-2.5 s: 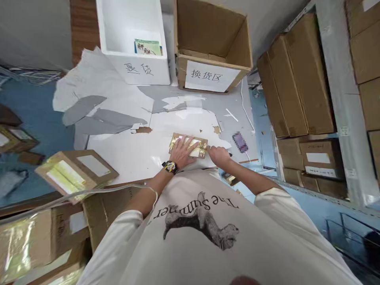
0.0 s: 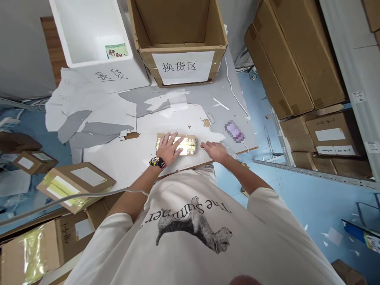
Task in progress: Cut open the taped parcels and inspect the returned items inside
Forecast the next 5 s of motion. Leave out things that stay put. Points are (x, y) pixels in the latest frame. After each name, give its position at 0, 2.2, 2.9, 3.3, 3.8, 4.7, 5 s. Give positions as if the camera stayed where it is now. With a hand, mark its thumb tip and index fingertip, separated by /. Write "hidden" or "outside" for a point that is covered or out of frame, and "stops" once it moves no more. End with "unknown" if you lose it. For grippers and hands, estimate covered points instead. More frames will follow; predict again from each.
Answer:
red and black utility knife: (207, 146) (202, 138) (195, 135) (204, 147) (204, 152) (149, 149) (156, 155)
left hand: (181, 148)/(183, 137) (186, 151)/(188, 143) (189, 157)/(189, 146) (188, 155)/(192, 146) (187, 153)/(190, 146) (149, 148)/(153, 145) (156, 154)/(160, 149)
right hand: (205, 148)/(202, 146) (201, 142)/(200, 136) (193, 140)/(197, 140) (204, 150)/(209, 152) (201, 155)/(207, 155) (177, 154)/(171, 143) (174, 156)/(174, 147)

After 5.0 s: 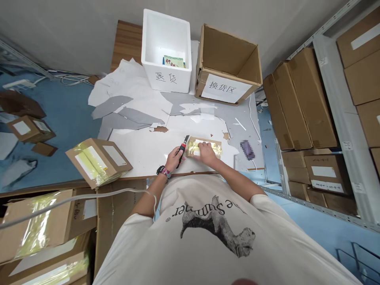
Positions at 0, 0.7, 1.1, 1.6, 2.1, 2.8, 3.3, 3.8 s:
left hand: (184, 150)/(185, 147) (181, 155)/(183, 155) (175, 154)/(177, 149) (179, 157)/(181, 151) (181, 152)/(185, 146) (181, 149)/(185, 144) stops
right hand: (196, 156)/(197, 148) (197, 151)/(198, 151) (199, 146)/(199, 138) (198, 147)/(197, 137) (199, 145)/(196, 139) stops

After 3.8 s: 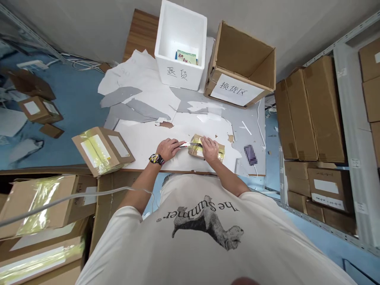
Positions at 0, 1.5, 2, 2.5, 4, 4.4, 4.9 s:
red and black utility knife: (182, 145) (179, 145) (180, 147) (180, 145) (162, 147) stops
left hand: (182, 147)/(186, 142) (177, 148)/(182, 144) (178, 152)/(183, 146) (178, 149)/(184, 144) (204, 146)/(207, 144) (201, 152)/(200, 151) (196, 147)/(197, 148)
right hand: (203, 143)/(200, 138) (198, 145)/(195, 136) (200, 144)/(196, 140) (199, 144)/(197, 139) (211, 156)/(207, 153) (203, 159)/(204, 157) (217, 155)/(220, 145)

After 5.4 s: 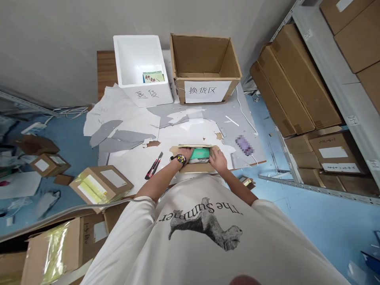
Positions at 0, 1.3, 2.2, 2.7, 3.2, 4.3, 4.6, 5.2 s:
small taped cardboard parcel: (196, 158) (195, 133) (173, 155) stops
green and white product box: (199, 154) (177, 135) (193, 161) (190, 162) (191, 159) (193, 157) (190, 159) (194, 160)
left hand: (188, 158)/(193, 149) (176, 150)/(169, 139) (193, 168)/(191, 158) (192, 167)/(191, 157) (190, 170)/(189, 154) (189, 168)/(193, 159) (191, 170)/(189, 162) (185, 168)/(190, 160)
right hand: (211, 156)/(211, 147) (209, 126)/(206, 123) (191, 169)/(193, 155) (193, 167)/(184, 160) (190, 164)/(188, 156) (192, 164)/(193, 157) (189, 167)/(190, 159) (191, 167)/(194, 161)

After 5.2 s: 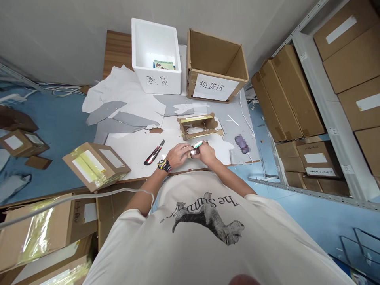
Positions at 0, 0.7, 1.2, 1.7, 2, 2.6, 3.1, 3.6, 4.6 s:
pink bottle: (195, 152) (198, 143) (201, 128) (206, 118) (209, 115) (214, 114) (206, 123) (212, 131) (211, 134)
left hand: (188, 155)/(194, 149) (192, 157)/(194, 141) (189, 127)/(204, 134) (196, 122)/(205, 121) (200, 119)/(209, 121) (205, 120)/(209, 119) (197, 130)/(200, 122) (196, 130)/(209, 133) (199, 157)/(193, 142)
right hand: (193, 156)/(196, 150) (201, 141)/(203, 129) (215, 108)/(211, 101) (217, 103)/(212, 94) (219, 101)/(211, 94) (222, 103)/(216, 89) (212, 121)/(214, 99) (232, 123)/(223, 111) (218, 132)/(219, 119)

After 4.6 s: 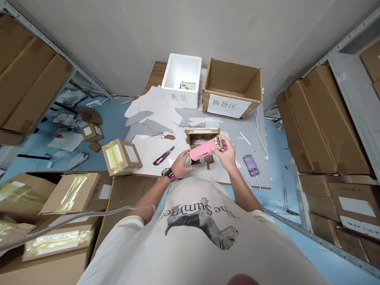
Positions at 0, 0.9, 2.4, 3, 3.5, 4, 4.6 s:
pink bottle: (205, 149) (203, 152) hidden (198, 159) hidden hidden hidden
left hand: (195, 168)/(194, 153) (197, 166)/(189, 158) (197, 166)/(192, 157) (194, 160)/(191, 158) (195, 158)/(194, 149) (191, 160)/(193, 159) (198, 167)/(199, 156)
right hand: (211, 148)/(217, 136) (204, 156)/(206, 143) (198, 160)/(194, 158) (209, 153)/(207, 153) (201, 161)/(202, 151) (203, 167)/(201, 151) (198, 166)/(201, 155)

